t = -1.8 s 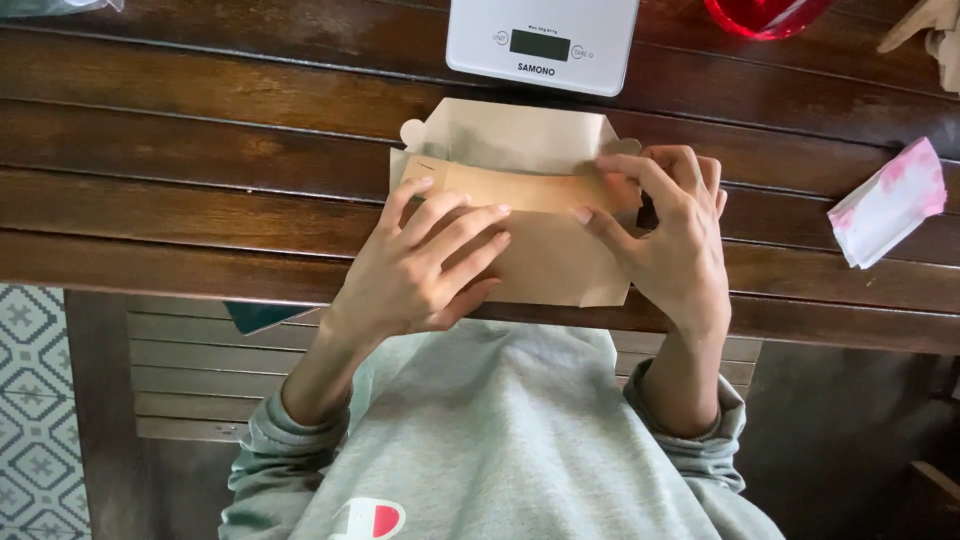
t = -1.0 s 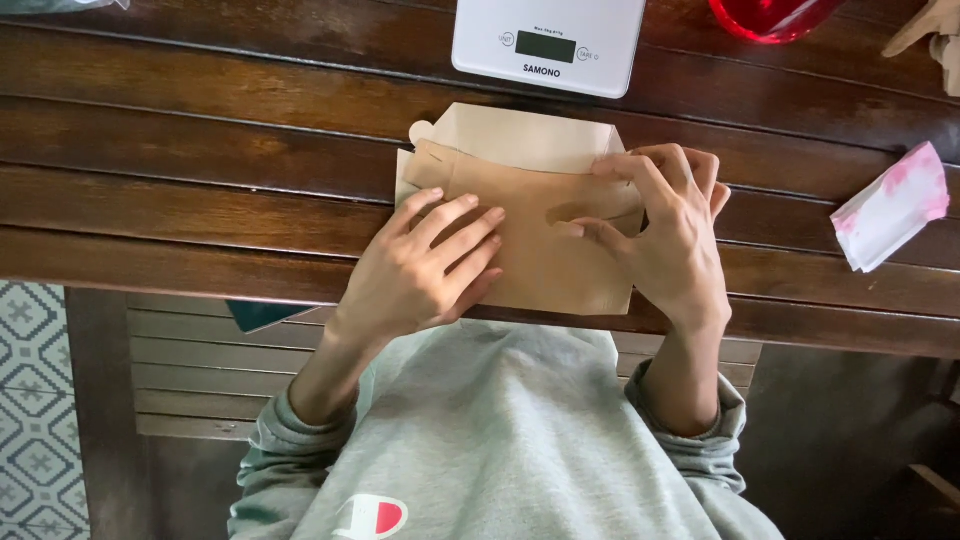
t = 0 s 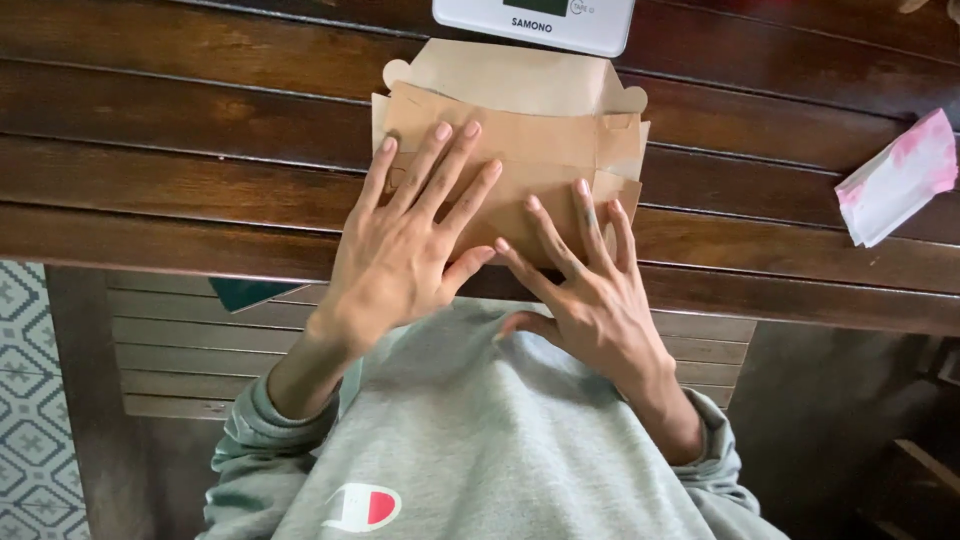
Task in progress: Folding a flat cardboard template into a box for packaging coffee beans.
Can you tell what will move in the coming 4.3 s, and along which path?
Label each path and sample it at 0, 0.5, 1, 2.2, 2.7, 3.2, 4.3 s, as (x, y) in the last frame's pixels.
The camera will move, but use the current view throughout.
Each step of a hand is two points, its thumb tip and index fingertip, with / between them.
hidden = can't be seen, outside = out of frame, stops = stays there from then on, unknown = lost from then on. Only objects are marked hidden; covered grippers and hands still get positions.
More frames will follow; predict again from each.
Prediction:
left hand: (502, 252)/(501, 157) (459, 263)/(469, 174) (504, 314)/(517, 260) (440, 295)/(426, 263) (424, 282)/(427, 259) (409, 269)/(426, 258) (453, 260)/(390, 113)
right hand: (499, 327)/(495, 240) (528, 333)/(520, 265) (514, 337)/(532, 265) (548, 318)/(563, 276) (458, 320)/(467, 267) (448, 322)/(448, 266) (554, 267)/(621, 175)

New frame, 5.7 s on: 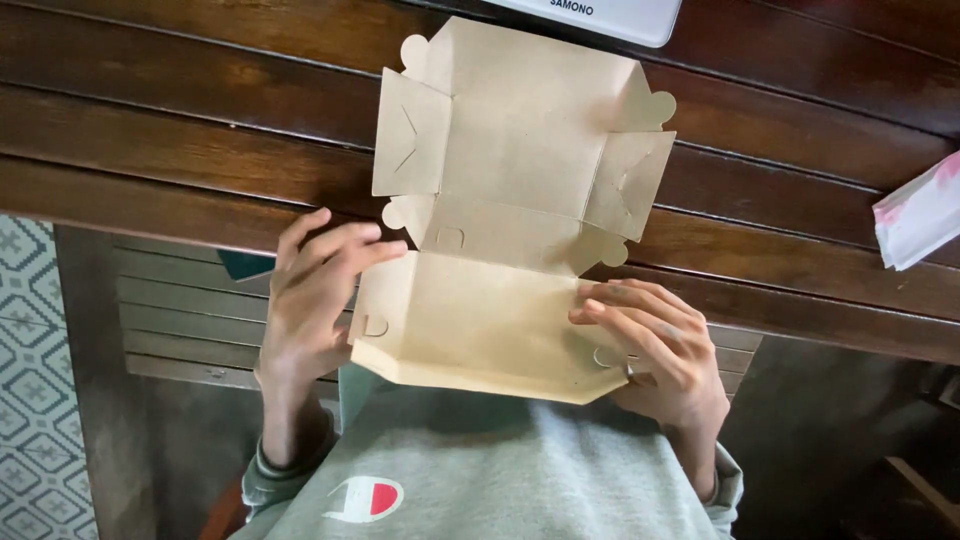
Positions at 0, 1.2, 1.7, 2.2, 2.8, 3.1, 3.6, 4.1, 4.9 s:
brown cardboard box template: (513, 218) (513, 226) (516, 229) (522, 232) (555, 178) (545, 143) stops
left hand: (385, 280)/(389, 244) (400, 273)/(427, 261) (407, 250)/(435, 241) (417, 234)/(445, 229) (449, 216)/(440, 185) (456, 209)/(357, 118) (478, 230)/(478, 177) (478, 234)/(475, 184) (472, 299)/(490, 260)
right hand: (591, 336)/(582, 306) (612, 305)/(592, 278) (624, 293)/(594, 287) (625, 277)/(612, 269) (615, 239)/(631, 249) (597, 226)/(681, 206) (550, 252)/(592, 185) (542, 267)/(583, 200) (515, 312)/(532, 270)

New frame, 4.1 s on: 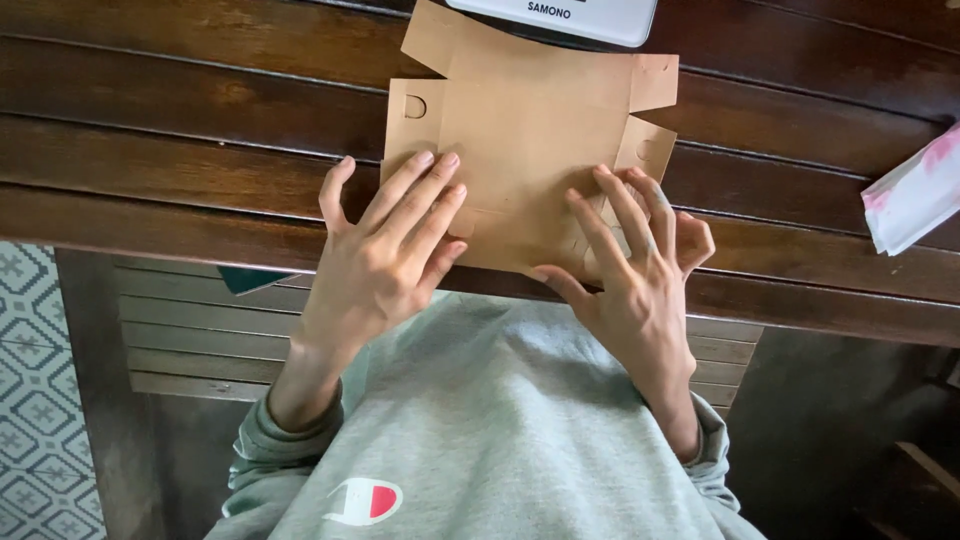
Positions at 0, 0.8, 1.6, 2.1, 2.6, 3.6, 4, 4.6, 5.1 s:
left hand: (466, 237)/(461, 188) (464, 302)/(480, 263) (489, 318)/(488, 263) (458, 295)/(472, 265) (466, 255)/(463, 229) (439, 240)/(464, 228) (439, 240)/(464, 233) (457, 280)/(429, 232) (446, 269)/(405, 235)
right hand: (532, 267)/(569, 198) (507, 313)/(522, 270) (495, 315)/(512, 275) (520, 306)/(530, 273) (526, 291)/(557, 256) (545, 289)/(542, 276) (562, 287)/(561, 281) (559, 288)/(585, 252) (574, 285)/(632, 231)

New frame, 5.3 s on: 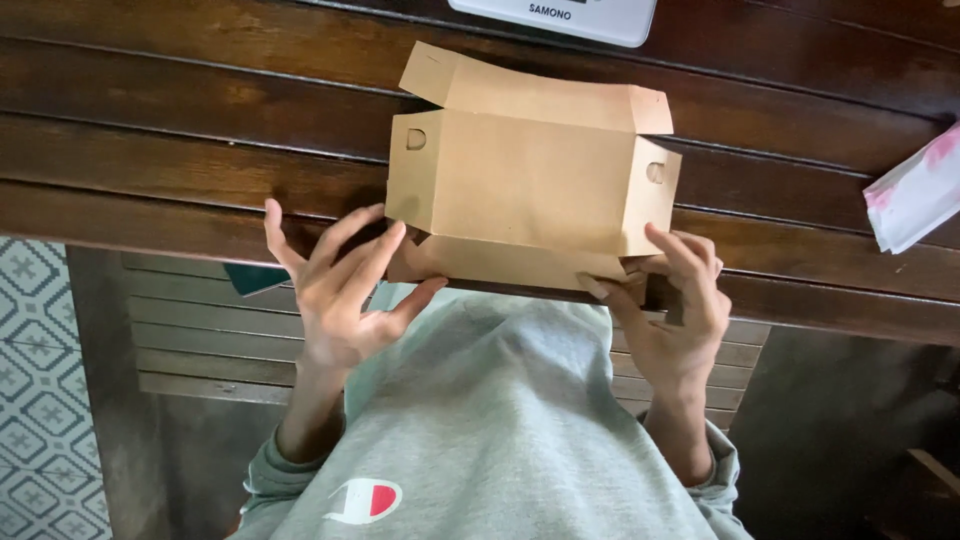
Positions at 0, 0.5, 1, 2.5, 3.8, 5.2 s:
brown cardboard box template: (530, 175) (532, 175) (531, 184) (531, 169) (530, 178) (689, 317)
left hand: (445, 271)/(403, 229) (446, 295)/(375, 204) (446, 314)/(359, 206) (429, 244)/(380, 180) (475, 275)/(494, 265) (741, 205)/(748, 154)
right hand: (592, 288)/(652, 235) (590, 311)/(674, 226) (594, 317)/(678, 239) (604, 243)/(662, 206) (549, 286)/(540, 287) (866, 267)/(821, 237)

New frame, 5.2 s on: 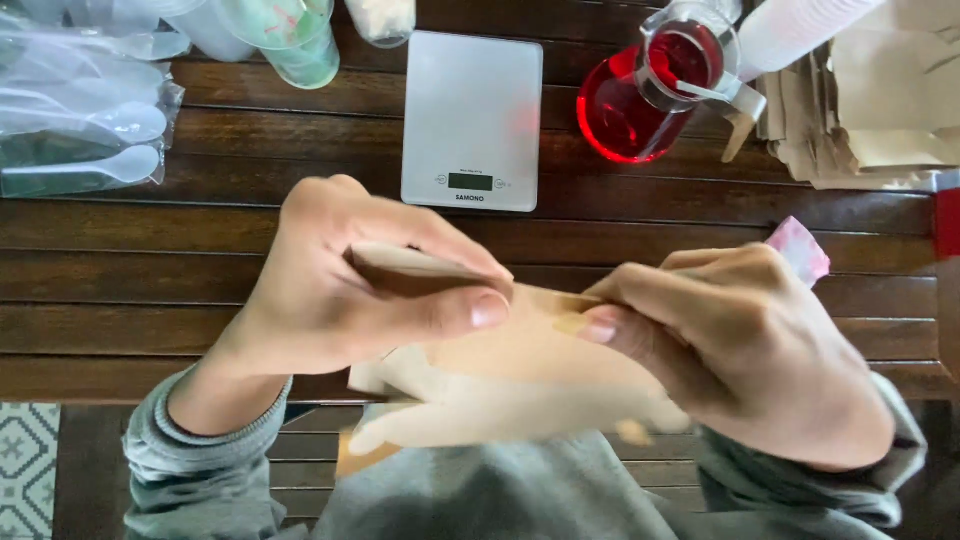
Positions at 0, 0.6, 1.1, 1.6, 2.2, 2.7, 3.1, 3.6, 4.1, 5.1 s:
brown cardboard box template: (510, 368) (497, 351) (496, 349) (497, 348) (478, 323) (481, 345) (481, 353) (482, 355) (485, 374) (478, 281)
left hand: (502, 307)/(508, 284) (455, 256)/(460, 254) (494, 299)/(513, 302) (583, 430)/(608, 438) (610, 528)/(647, 539) (455, 253)/(455, 248) (453, 255)/(459, 255) (444, 264)/(456, 258) (463, 280)/(475, 279) (382, 209)/(379, 192)
right hand: (587, 329)/(590, 317) (494, 257)/(501, 254) (492, 255)/(492, 245) (487, 255)/(490, 245) (483, 253)/(485, 238) (490, 244)/(482, 236) (514, 254)/(511, 254) (534, 251)/(529, 255) (495, 280)/(502, 283) (542, 242)/(532, 219)

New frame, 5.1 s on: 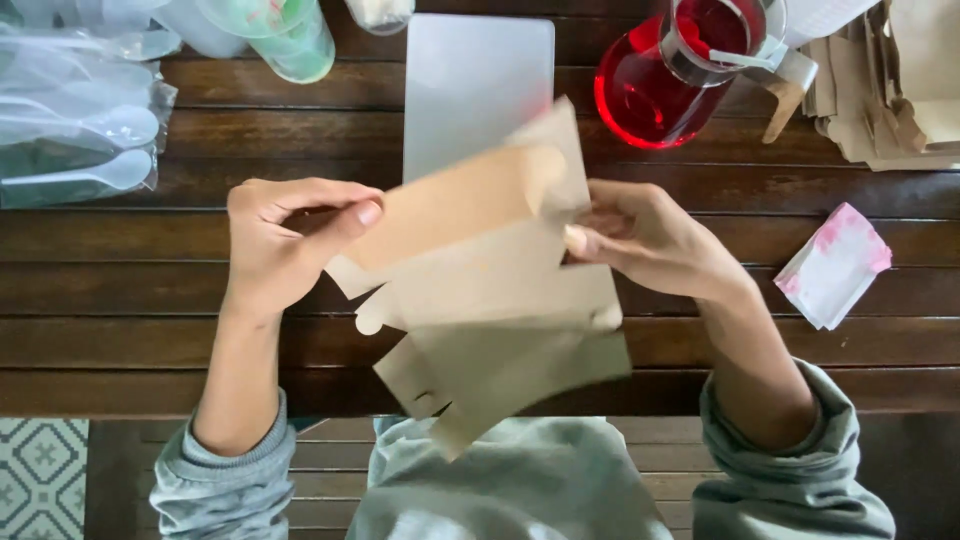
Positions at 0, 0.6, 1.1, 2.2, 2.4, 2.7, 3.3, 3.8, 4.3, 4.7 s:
brown cardboard box template: (487, 285) (512, 247) (516, 243) (529, 233) (535, 227) (536, 223) (545, 223) (509, 255) (502, 253) (510, 254)
left hand: (379, 208)/(375, 189) (398, 224)/(397, 204) (387, 273)/(344, 313) (404, 285)/(373, 165) (417, 327)/(411, 239) (417, 327)/(433, 282) (439, 309)/(427, 292) (407, 355)/(412, 335) (392, 342)/(395, 339) (386, 343)/(386, 342)
right hand: (559, 240)/(547, 214) (588, 226)/(590, 136) (551, 223)/(550, 190) (550, 315)/(520, 297) (560, 303)/(546, 299) (552, 291)/(553, 293) (493, 345)/(485, 306) (465, 380)/(466, 351) (484, 370)/(469, 347) (487, 374)/(480, 350)

